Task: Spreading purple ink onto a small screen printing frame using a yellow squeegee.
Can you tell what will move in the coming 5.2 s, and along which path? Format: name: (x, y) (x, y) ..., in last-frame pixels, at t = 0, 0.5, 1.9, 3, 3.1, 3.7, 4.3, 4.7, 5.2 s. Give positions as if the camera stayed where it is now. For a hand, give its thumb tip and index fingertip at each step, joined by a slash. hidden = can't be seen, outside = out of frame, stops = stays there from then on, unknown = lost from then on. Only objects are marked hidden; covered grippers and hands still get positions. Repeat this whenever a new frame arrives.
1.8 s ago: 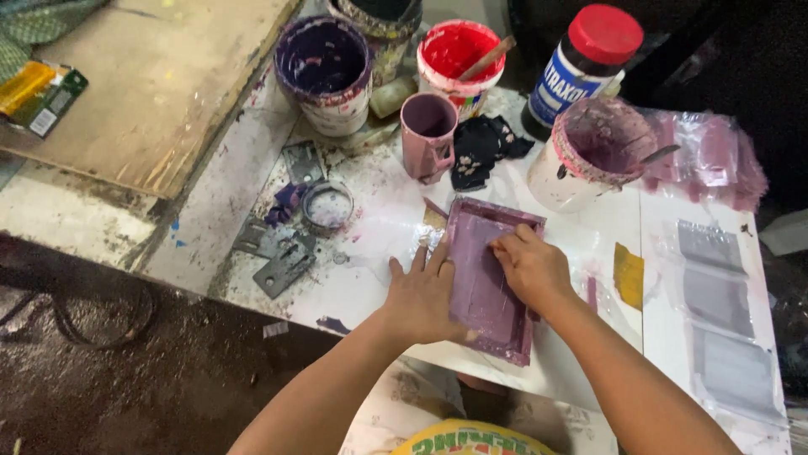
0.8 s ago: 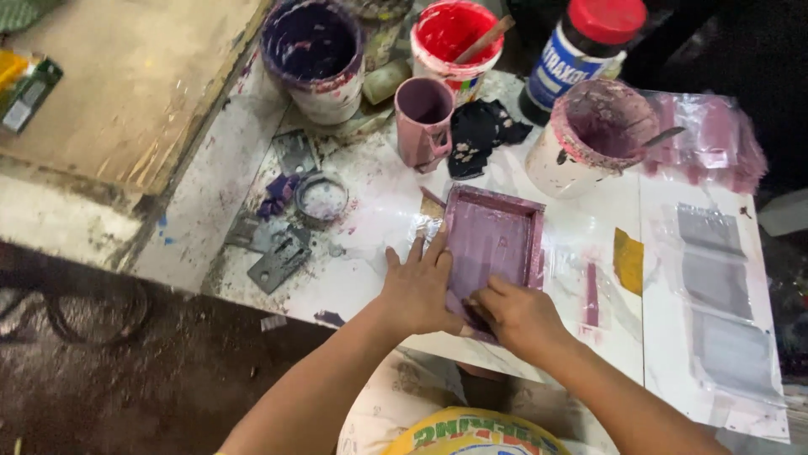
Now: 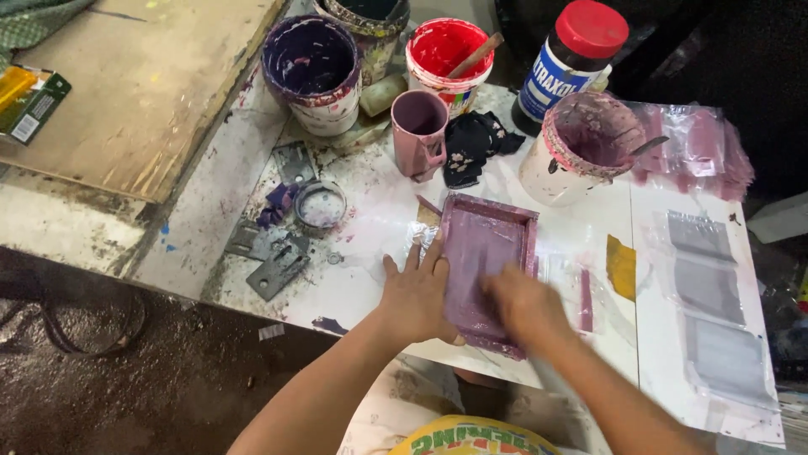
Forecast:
small yellow squeegee: (487, 284) (489, 227) (465, 219) (486, 252) (493, 222) (476, 297) (501, 218) (499, 288) (484, 324)
left hand: (463, 340)/(443, 263) (462, 341)/(443, 265) (451, 332)/(443, 256) (442, 343)/(442, 261) (442, 343)/(442, 261) (438, 339)/(444, 262) (439, 342)/(443, 263) stops
right hand: (493, 287)/(493, 293) (492, 232)/(492, 226) (467, 224)/(467, 226) (490, 259)/(487, 255) (497, 226)/(496, 222) (476, 304)/(476, 297) (503, 221)/(503, 218) (504, 292)/(504, 289) (489, 327)/(486, 325)

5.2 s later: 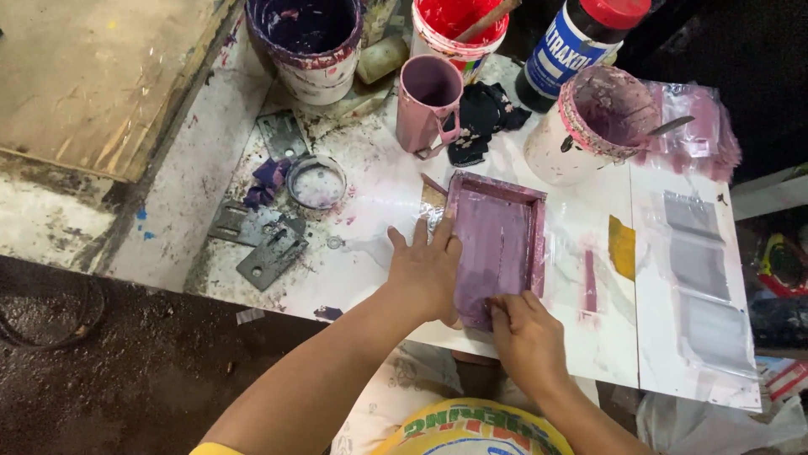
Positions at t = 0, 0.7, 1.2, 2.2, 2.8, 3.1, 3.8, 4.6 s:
small yellow squeegee: (494, 305) (516, 214) (497, 210) (513, 210) (501, 250) (485, 301) (528, 196) (502, 191)
right hand: (499, 308)/(495, 306) (513, 220)/(513, 215) (498, 214)/(499, 213) (513, 215)/(517, 214) (502, 251)/(507, 257) (489, 304)/(484, 299) (529, 199)/(528, 193) (508, 197)/(508, 191)

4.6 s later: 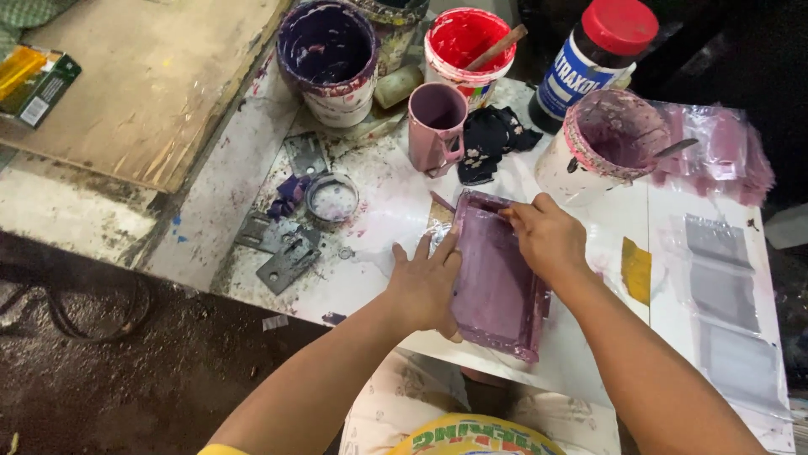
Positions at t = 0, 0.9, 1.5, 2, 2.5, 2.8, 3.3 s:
small yellow squeegee: (508, 212) (511, 230) (500, 221) (485, 305) (507, 218) (490, 281) (507, 218)
right hand: (513, 218)/(514, 212) (513, 232)/(516, 228) (505, 224)/(504, 226) (494, 314)/(491, 315) (508, 223)/(511, 219) (498, 288)/(500, 290) (509, 224)/(511, 216)

